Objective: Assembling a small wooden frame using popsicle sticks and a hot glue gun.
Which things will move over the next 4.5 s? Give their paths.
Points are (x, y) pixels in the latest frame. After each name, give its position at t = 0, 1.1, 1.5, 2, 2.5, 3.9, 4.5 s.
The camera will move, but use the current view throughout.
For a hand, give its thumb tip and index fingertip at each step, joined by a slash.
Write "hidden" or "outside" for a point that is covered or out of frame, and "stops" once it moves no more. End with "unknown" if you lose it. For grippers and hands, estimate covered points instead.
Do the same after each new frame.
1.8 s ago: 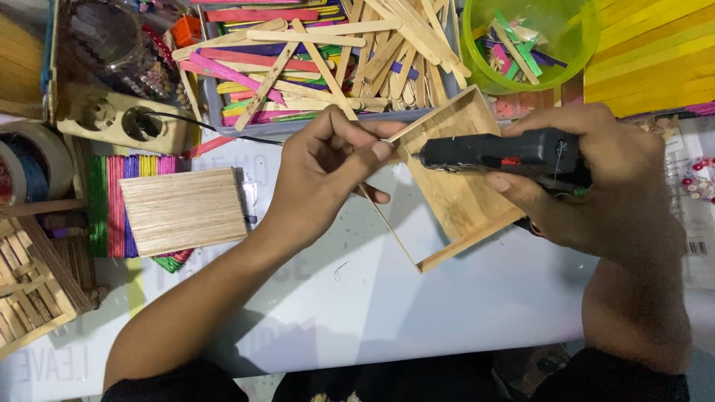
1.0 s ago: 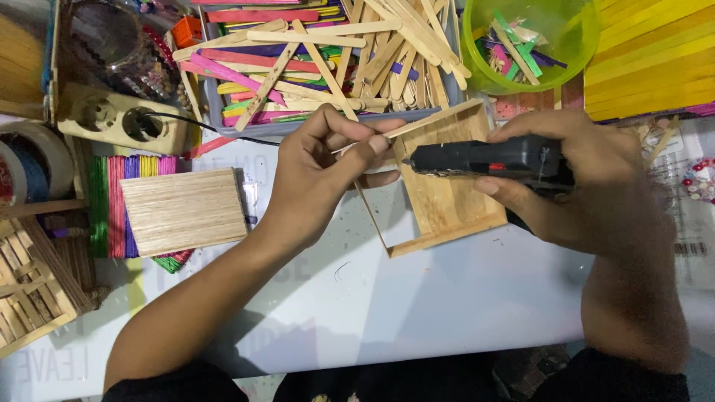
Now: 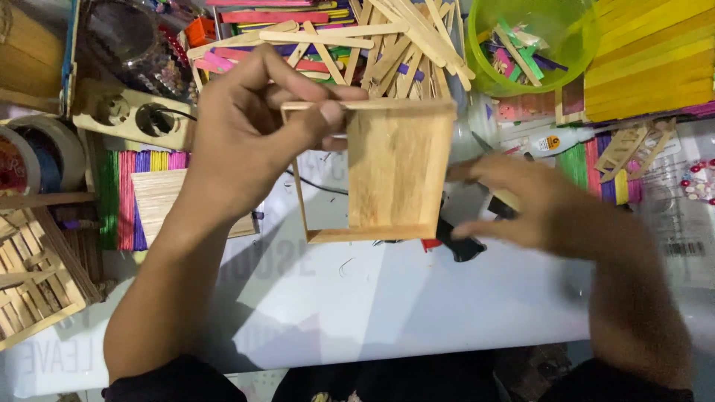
wooden popsicle-stick frame with panel: (371, 170) (446, 98) (442, 106) (450, 103) (454, 98) (469, 106) (471, 106)
left hand: (338, 112)/(319, 111) (370, 163)/(386, 121) (375, 143)/(380, 138) (374, 137)/(375, 91) (381, 133)/(372, 76) (394, 142)/(386, 92) (386, 133)/(377, 88)
right hand: (464, 236)/(469, 194) (535, 128)/(515, 90) (530, 126)/(513, 81) (533, 127)/(510, 84) (531, 111)/(552, 84) (520, 97)/(515, 91) (554, 114)/(592, 75)

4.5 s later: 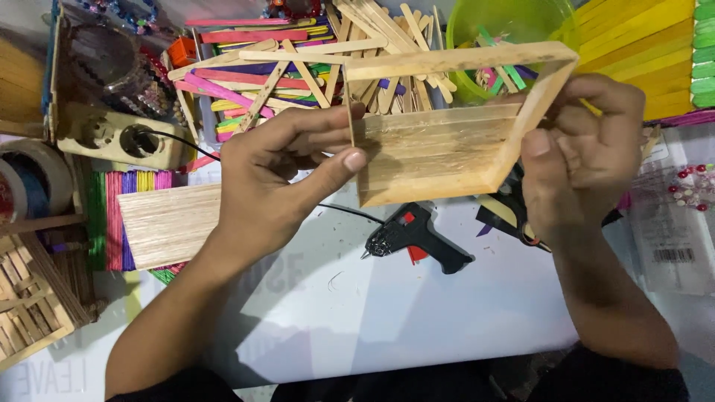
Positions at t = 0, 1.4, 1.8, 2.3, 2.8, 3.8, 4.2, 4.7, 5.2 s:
wooden popsicle-stick frame with panel: (445, 128) (431, 137) (402, 156) (395, 157) (401, 151) (413, 142) (413, 140) (431, 128) (435, 127)
left hand: (360, 158)/(351, 113) (361, 167)/(344, 135) (380, 171)/(360, 144) (378, 165)/(354, 138) (377, 162)/(350, 118) (369, 153)/(340, 112) (365, 150)/(334, 105) (343, 143)/(330, 96) (348, 145)/(344, 91)
right hand: (529, 135)/(565, 95) (508, 145)/(519, 113) (479, 163)/(489, 132) (472, 168)/(478, 137) (479, 155)/(484, 127) (491, 145)/(494, 120) (490, 144)/(495, 117) (509, 131)/(515, 100) (516, 132)/(520, 100)

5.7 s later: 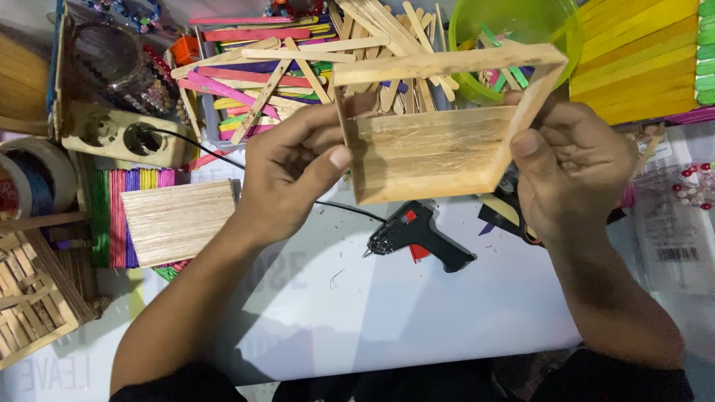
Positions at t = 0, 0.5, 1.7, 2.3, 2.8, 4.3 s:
wooden popsicle-stick frame with panel: (438, 127) (438, 129) (438, 114) (405, 91) (430, 95) (425, 98)
left hand: (348, 151)/(361, 101) (353, 156)/(363, 123) (336, 123)/(348, 98) (334, 123)/(313, 77) (351, 147)/(324, 79) (355, 137)/(330, 132)
right hand: (521, 134)/(524, 101) (520, 128)/(520, 98) (513, 164)/(521, 169) (495, 141)/(493, 147) (493, 130)/(511, 120) (474, 135)/(492, 133)

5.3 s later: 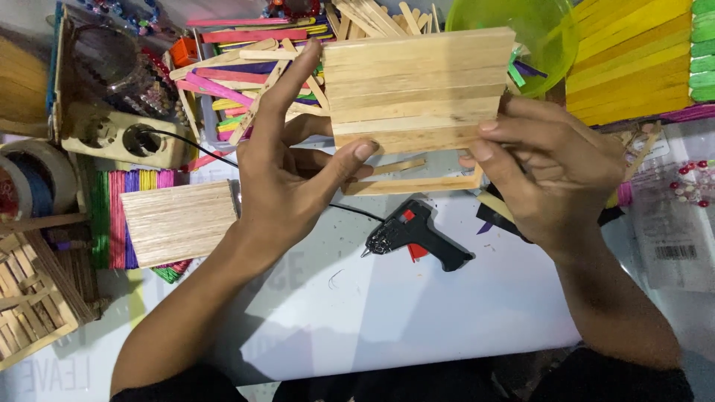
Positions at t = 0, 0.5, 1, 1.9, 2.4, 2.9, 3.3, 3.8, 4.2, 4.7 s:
wooden popsicle-stick frame with panel: (416, 106) (422, 110) (427, 107) (436, 104) (398, 191) (403, 204) (397, 226) (362, 213) (368, 269) (411, 169)
left hand: (368, 144)/(305, 51) (371, 152)/(323, 70) (351, 159)/(325, 63) (359, 159)/(330, 62) (400, 209)/(384, 114) (401, 185)/(395, 154) (409, 197)/(412, 180) (359, 146)/(360, 138) (393, 183)/(396, 192) (272, 90)/(252, 65)
right hand: (477, 133)/(491, 125) (492, 125)/(499, 120) (492, 123)/(503, 117) (505, 118)/(516, 110) (446, 181)/(447, 158) (432, 186)/(437, 159) (421, 198)/(424, 179) (494, 127)/(510, 136) (433, 241)/(424, 212) (483, 165)/(482, 133)

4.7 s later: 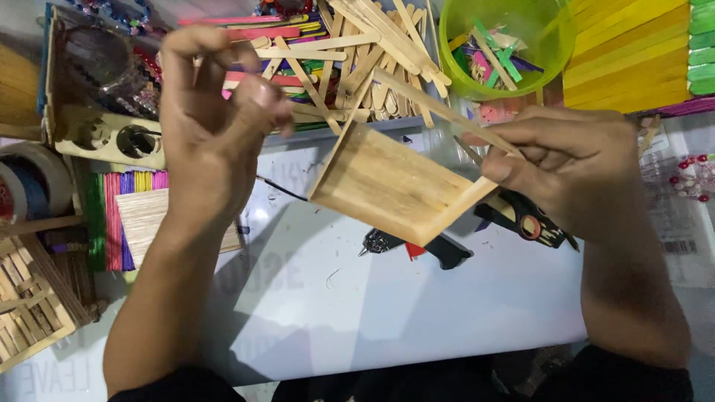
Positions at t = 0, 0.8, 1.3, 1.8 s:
wooden popsicle-stick frame with panel: (408, 168) (333, 179) (279, 235) (293, 210)
left hand: (264, 88)/(243, 63) (289, 134)/(314, 112) (281, 187)/(297, 183) (351, 216)/(338, 223)
right hand: (480, 162)/(479, 130) (573, 95)/(565, 64) (441, 175)/(432, 155) (444, 184)/(448, 183)

